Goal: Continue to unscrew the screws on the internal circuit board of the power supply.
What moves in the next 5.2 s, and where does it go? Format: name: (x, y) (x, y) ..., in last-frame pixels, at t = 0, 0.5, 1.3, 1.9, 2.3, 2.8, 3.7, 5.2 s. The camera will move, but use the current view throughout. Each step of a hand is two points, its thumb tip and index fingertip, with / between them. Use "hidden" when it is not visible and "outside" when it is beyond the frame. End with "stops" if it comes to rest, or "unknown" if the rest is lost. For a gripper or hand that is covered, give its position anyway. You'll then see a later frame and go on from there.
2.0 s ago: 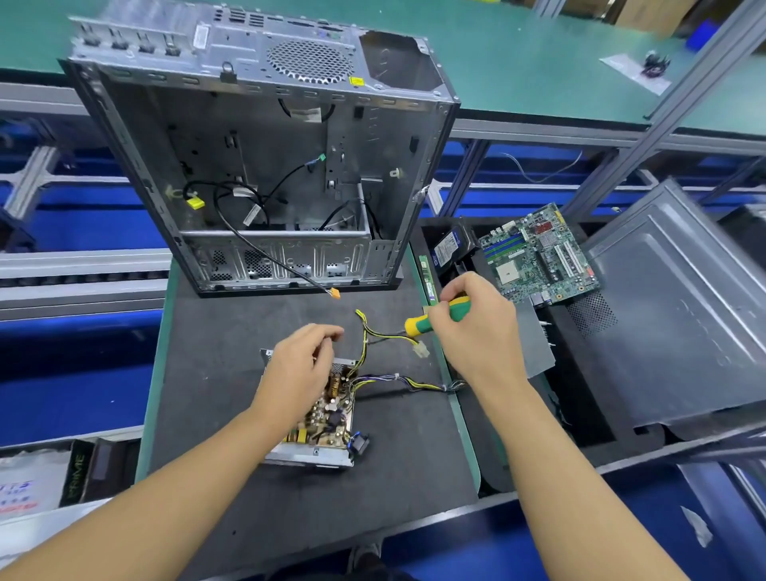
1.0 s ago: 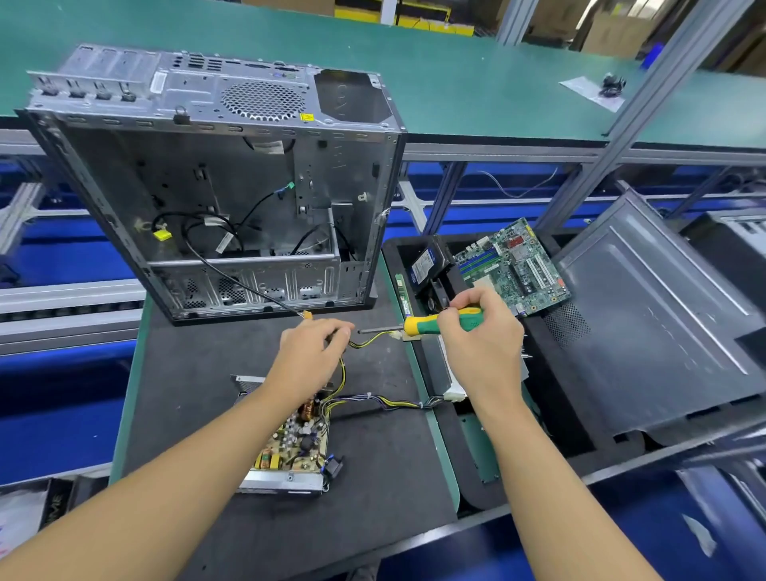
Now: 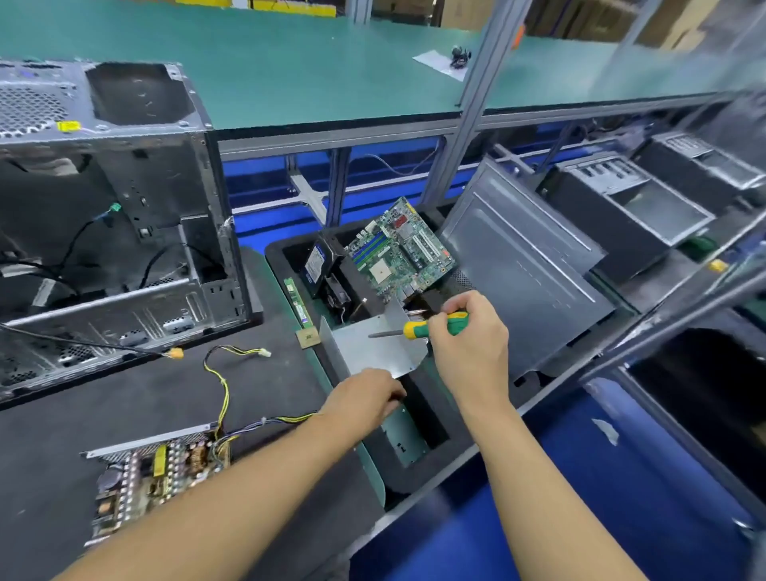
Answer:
green and yellow screwdriver: (421, 328) (393, 320) (147, 401) (52, 500) (53, 521) (63, 514) (44, 530) (51, 529)
open power supply with circuit board and wires: (156, 482) (156, 482) (172, 504) (166, 513) (162, 522) (154, 525) (151, 528) (160, 527)
left hand: (394, 398)/(402, 393) (340, 364)/(354, 351) (151, 448)/(149, 455) (105, 542)/(116, 505) (116, 526)/(115, 501) (114, 526)/(117, 501) (109, 520)/(115, 502) (108, 517)/(117, 501)
right hand: (441, 314)/(444, 313) (406, 296)/(421, 296) (131, 379)/(141, 361) (36, 486)/(41, 462) (51, 524)/(44, 510) (63, 514)/(57, 498) (15, 517)/(75, 486) (18, 503)/(66, 455)

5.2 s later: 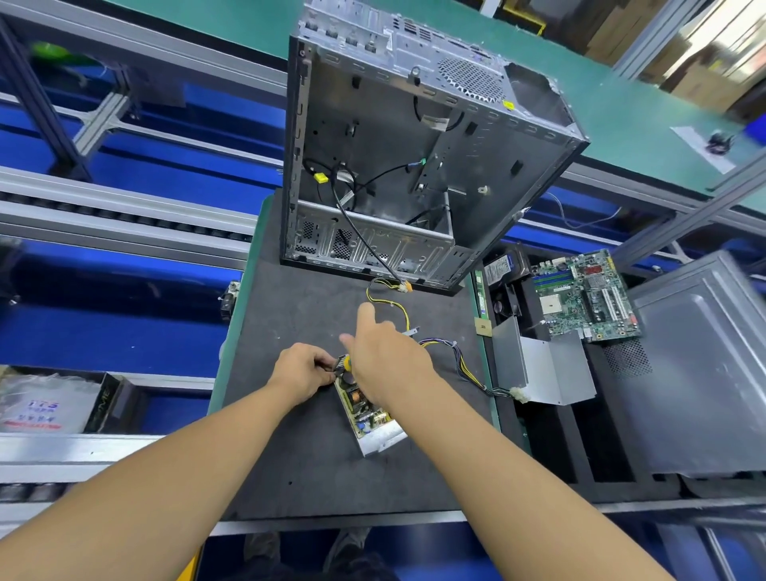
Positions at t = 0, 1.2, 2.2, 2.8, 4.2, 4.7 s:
green and yellow screwdriver: (347, 362) (357, 360) hidden hidden (360, 352) (358, 362)
open power supply with circuit board and wires: (373, 404) (387, 405) (395, 405) (396, 405) (393, 398) (389, 401)
right hand: (343, 333)/(367, 319) (362, 356)/(366, 340) (358, 340)/(367, 332) (355, 345)/(363, 331) (358, 345)/(363, 329) (355, 328)/(370, 320)

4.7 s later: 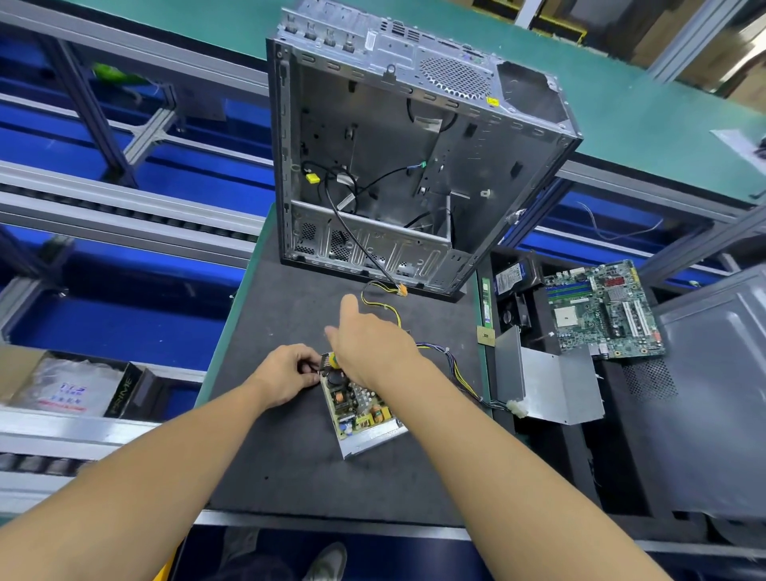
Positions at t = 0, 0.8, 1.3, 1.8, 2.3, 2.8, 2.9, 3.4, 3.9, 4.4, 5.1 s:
green and yellow screwdriver: (334, 359) (335, 352) (331, 357) (333, 359) (331, 359) (327, 363) (332, 360) (341, 353) (353, 352) (398, 332) (660, 419)
open power supply with circuit board and wires: (364, 401) (367, 399) (365, 401) (366, 402) (366, 401) (366, 401) (367, 400) (367, 399) (377, 390) stops
left hand: (314, 381)/(320, 373) (316, 379)/(322, 371) (310, 383)/(314, 371) (317, 385)/(311, 377) (320, 386)/(315, 378) (321, 387)/(314, 379) (320, 386)/(314, 379) (320, 384)/(316, 378) (314, 387)/(308, 378) (330, 374)/(337, 377) (557, 441)/(559, 437)
right hand: (332, 325)/(349, 319) (336, 349)/(339, 324) (333, 336)/(349, 323) (332, 330)/(350, 320) (330, 322)/(351, 314) (322, 328)/(346, 320) (328, 325)/(349, 317) (347, 350)/(346, 331) (361, 341)/(364, 326) (412, 315)/(419, 308) (677, 406)/(692, 403)

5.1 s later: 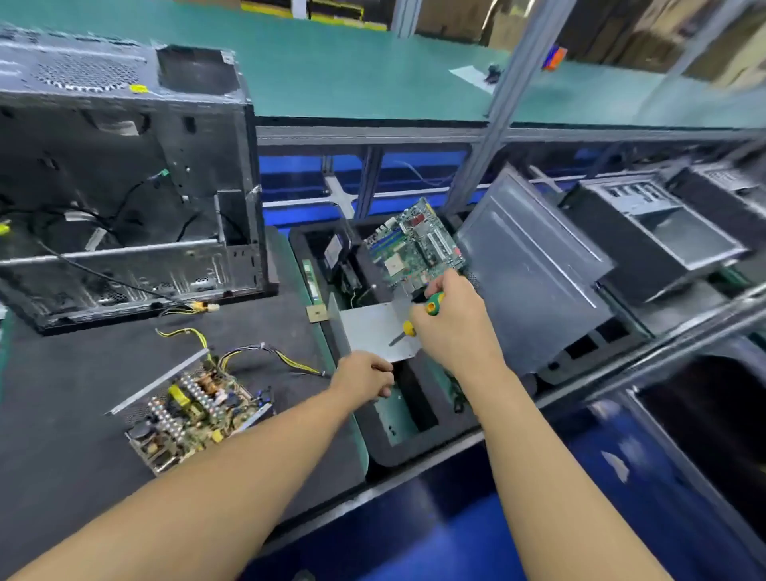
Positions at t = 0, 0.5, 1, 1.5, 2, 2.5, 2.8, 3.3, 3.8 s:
green and yellow screwdriver: (414, 323) (355, 302) (251, 340) (250, 363) (250, 367) (249, 346) (252, 356) (250, 379) (274, 425)
open power supply with circuit board and wires: (191, 413) (191, 413) (199, 421) (198, 423) (192, 433) (188, 431) (181, 432) (151, 433) (136, 424)
left hand: (384, 377)/(389, 373) (302, 343)/(321, 341) (222, 432)/(204, 370) (218, 424)/(210, 383) (191, 411)/(205, 413) (202, 425)/(208, 416) (215, 458)/(200, 388) (141, 487)/(173, 379) (176, 430)/(156, 363)
right hand: (421, 306)/(430, 299) (358, 273)/(375, 283) (266, 329)/(285, 335) (267, 367)/(280, 376) (270, 371)/(277, 380) (272, 355)/(276, 364) (261, 378)/(256, 368) (249, 414)/(239, 395) (280, 436)/(289, 439)

